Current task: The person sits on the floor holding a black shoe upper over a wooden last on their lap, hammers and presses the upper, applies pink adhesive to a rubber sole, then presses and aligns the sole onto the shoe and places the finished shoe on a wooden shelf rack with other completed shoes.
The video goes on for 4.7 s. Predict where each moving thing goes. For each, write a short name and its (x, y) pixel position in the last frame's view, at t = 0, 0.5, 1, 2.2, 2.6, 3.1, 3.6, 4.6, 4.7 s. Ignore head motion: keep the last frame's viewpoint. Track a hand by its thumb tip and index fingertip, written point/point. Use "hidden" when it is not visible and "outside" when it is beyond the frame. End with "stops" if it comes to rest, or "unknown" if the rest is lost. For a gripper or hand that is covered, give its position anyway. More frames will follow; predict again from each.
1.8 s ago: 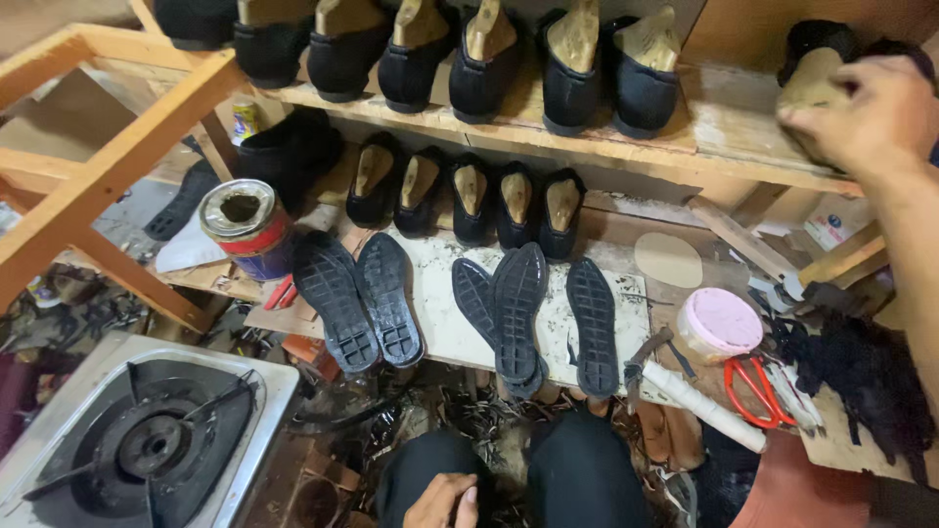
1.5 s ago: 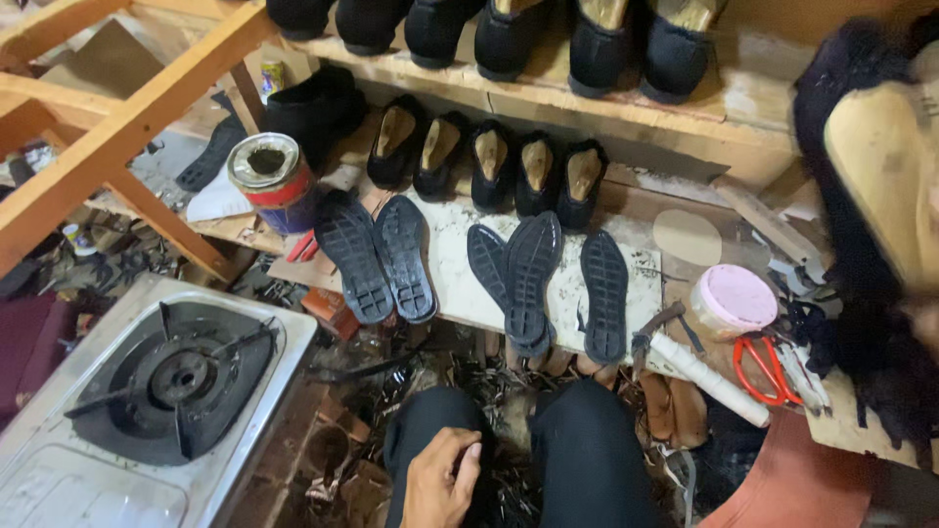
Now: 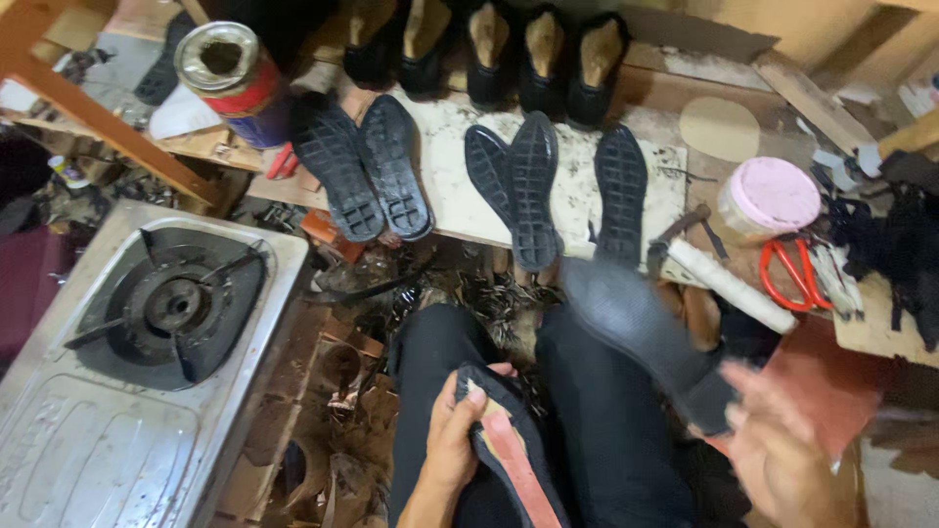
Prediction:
black shoe upper on wooden last: (508, 452) (545, 481) (539, 473) (560, 489) (565, 494) (550, 509) outside outside outside
black rubber sole: (648, 340) (629, 399) (595, 508) (580, 512) outside outside outside outside outside
left hand: (477, 392)/(498, 374) (493, 402)/(503, 397) (479, 420)/(510, 390) (530, 480)/(533, 419) (533, 495)/(522, 426) (512, 520)/(508, 461) outside/(480, 526) stops
right hand: (736, 409)/(727, 361) (628, 418)/(652, 373) (622, 508)/(607, 490) (600, 508)/(591, 498) (598, 525)/(592, 510) outside outside outside outside

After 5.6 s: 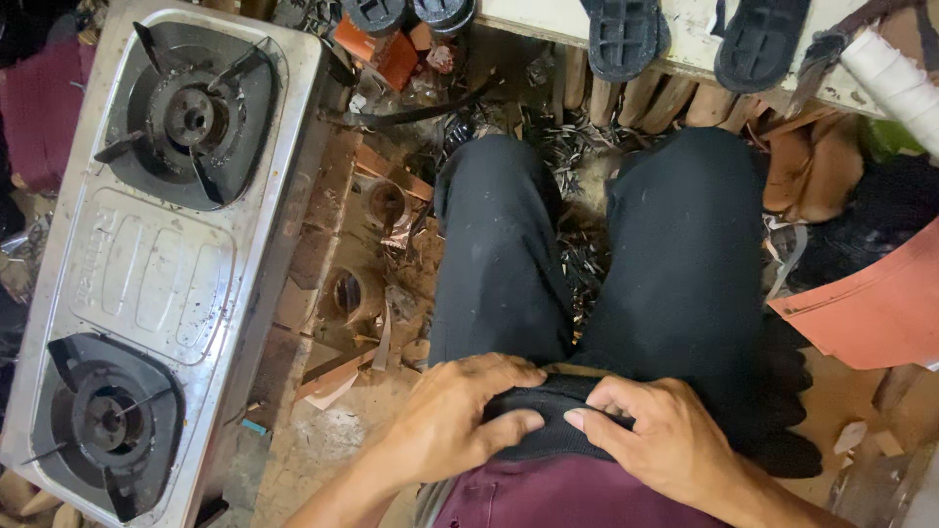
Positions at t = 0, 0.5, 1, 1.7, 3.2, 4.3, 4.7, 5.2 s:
black shoe upper on wooden last: (560, 393) (561, 404) (624, 277) (630, 257) (639, 294) (628, 370) (601, 382) (523, 381)
black rubber sole: (558, 428) (552, 442) (642, 327) (616, 325) (622, 345) (610, 403) (589, 412) (520, 417)
left hand: (535, 422)/(536, 377) (524, 421)/(520, 398) (590, 367)/(578, 317) (610, 304)/(602, 256) (654, 308)/(645, 258) (614, 412)/(608, 359) (587, 422)/(582, 382) (486, 412)/(493, 364)
right hand: (570, 416)/(592, 413) (588, 441)/(596, 418) (694, 297)/(709, 249) (650, 301)/(662, 263) (654, 338)/(677, 308) (620, 402)/(646, 375) (598, 415)/(616, 390) (553, 431)/(541, 409)

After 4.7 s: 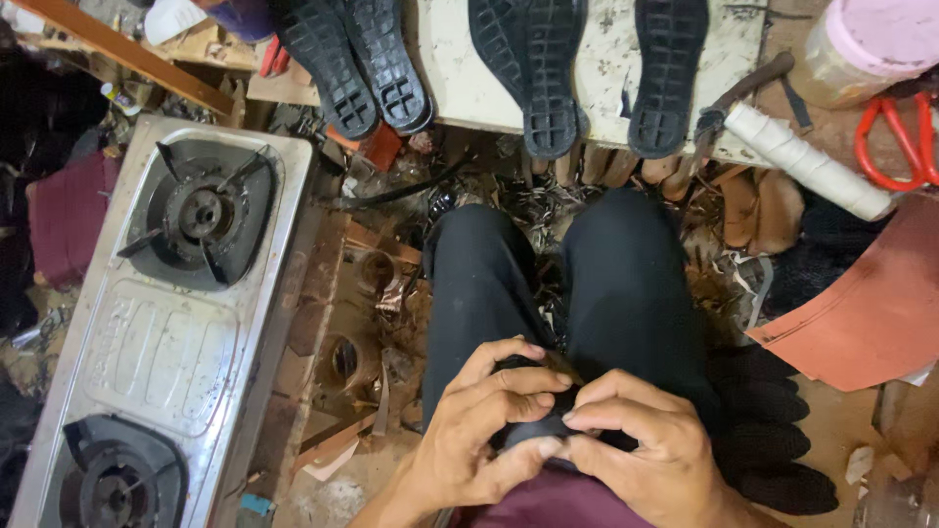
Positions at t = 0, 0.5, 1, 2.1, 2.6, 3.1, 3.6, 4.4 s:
black shoe upper on wooden last: (558, 411) (498, 421) (496, 418) (507, 424) (537, 422) (553, 414) (566, 432) (572, 431)
black rubber sole: (549, 440) (497, 456) (490, 450) (512, 458) (534, 454) (553, 451) (568, 466) (576, 458)
left hand: (544, 448)/(537, 410) (464, 453)/(469, 406) (482, 453)/(466, 417) (484, 463)/(467, 432) (504, 465)/(512, 400) (532, 458)/(542, 398) (543, 472)/(561, 398) (566, 477)/(572, 407)
right hand: (562, 444)/(574, 418) (530, 468)/(515, 445) (520, 458)/(503, 441) (536, 451)/(558, 447) (563, 455)/(570, 433) (559, 432)/(576, 418) (591, 457)/(596, 421) (600, 464)/(605, 423)

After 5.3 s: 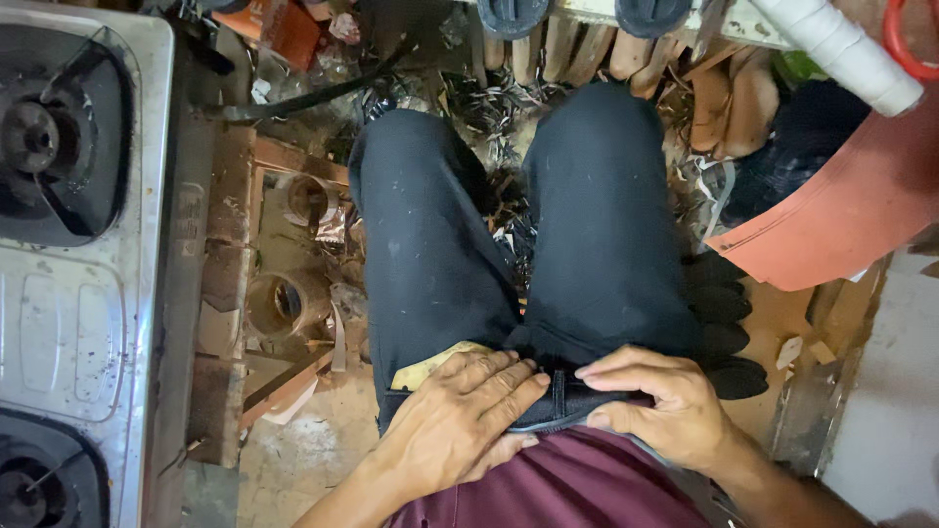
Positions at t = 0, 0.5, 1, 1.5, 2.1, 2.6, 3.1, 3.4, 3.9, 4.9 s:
black shoe upper on wooden last: (540, 390) (488, 317) (521, 337) (575, 356) (579, 370) (531, 349) (531, 327) (526, 294) (530, 278) (536, 288)
black rubber sole: (549, 419) (507, 359) (524, 387) (567, 398) (574, 404) (531, 352) (580, 333) (573, 295) (575, 276) (574, 287)
hammer with white wrapped handle: (814, 29) (814, 29) (814, 29) (814, 29) (814, 29) outside (707, 262) (682, 301) (684, 342) (683, 363)
left hand: (527, 444)/(542, 375) (424, 361)/(385, 262) (544, 419)/(530, 241) (585, 425)/(591, 274) (581, 405)/(600, 313) (515, 257)/(498, 188) (531, 233)/(538, 198) (522, 200)/(526, 178) (542, 207)/(541, 186) (550, 221)/(541, 202)
right hand: (596, 419)/(592, 383) (622, 344)/(621, 320) (565, 435)/(556, 302) (587, 417)/(582, 328) (577, 396)/(582, 352) (719, 40)/outside (722, 206)/(741, 115) (662, 238)/(634, 209) (646, 280)/(622, 253) (631, 300)/(617, 290)

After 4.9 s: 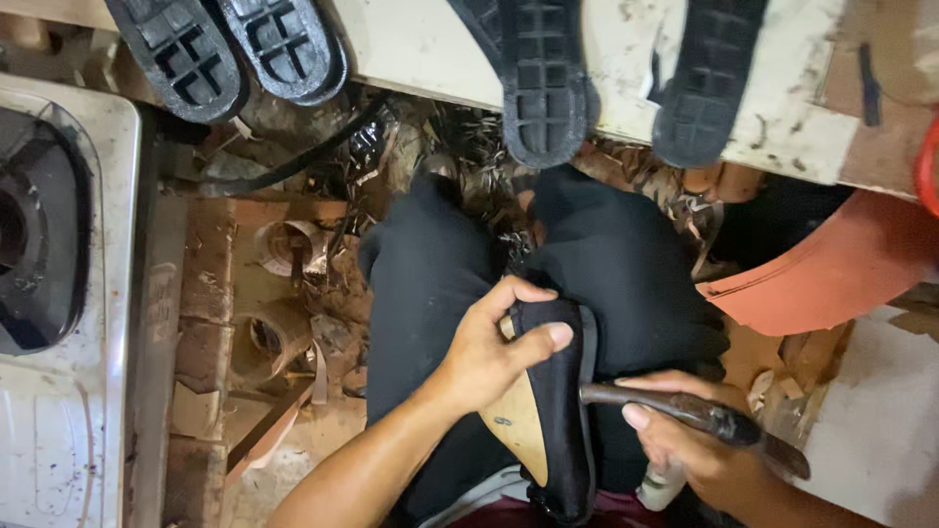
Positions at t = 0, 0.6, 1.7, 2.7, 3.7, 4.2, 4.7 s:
black shoe upper on wooden last: (547, 408) (543, 399) (523, 371) outside (526, 360) (530, 373) (533, 373)
black rubber sole: (587, 411) (583, 401) (572, 377) outside (563, 364) (566, 373) (570, 373)
hammer with white wrapped handle: (678, 447) (688, 432) (684, 383) outside (677, 476) (684, 444) (635, 433)
left hand: (562, 335)/(552, 308) (559, 338)/(547, 311) (546, 382)/(533, 318) outside (523, 398)/(533, 361) (526, 416)/(537, 379) (523, 411)/(540, 373)
right hand: (639, 412)/(623, 393) (651, 405)/(641, 376) (666, 367)/(627, 337) outside (620, 452)/(610, 426) (615, 430)/(606, 411) (599, 379)/(593, 359)

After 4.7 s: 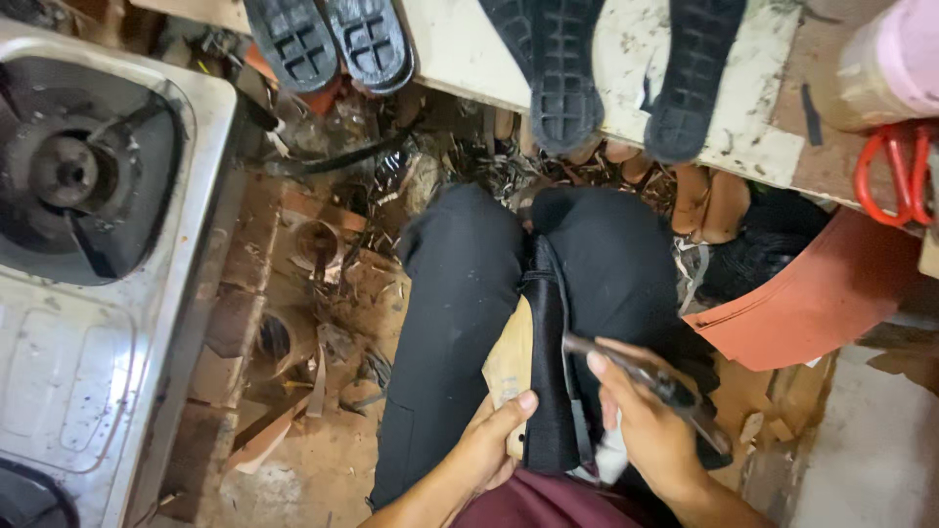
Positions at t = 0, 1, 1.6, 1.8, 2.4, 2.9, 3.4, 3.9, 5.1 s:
black shoe upper on wooden last: (537, 367) (534, 390) (546, 361) (550, 358) (544, 388) (581, 455) outside (652, 482) (539, 351)
black rubber sole: (571, 367) (567, 388) (569, 353) (571, 347) (575, 382) (604, 449) outside outside (575, 359)
hammer with white wrapped handle: (631, 414) (659, 416) (685, 412) (688, 413) (652, 375) (699, 492) (763, 498) (762, 471) (615, 501)
left hand: (528, 397)/(542, 371) (557, 299)/(545, 280) (589, 363)/(531, 279) (592, 365)/(534, 285) (603, 366)/(551, 265) (617, 495)/(614, 395) outside/(646, 479) outside/(661, 495) (527, 355)/(555, 346)
right hand: (599, 366)/(592, 354) (615, 405)/(604, 389) (640, 402)/(631, 397) (646, 407)/(640, 397) (626, 336)/(605, 315) (646, 468)/(653, 425) (699, 496)/(674, 452) (715, 418)/(701, 370) (584, 457)/(592, 428)

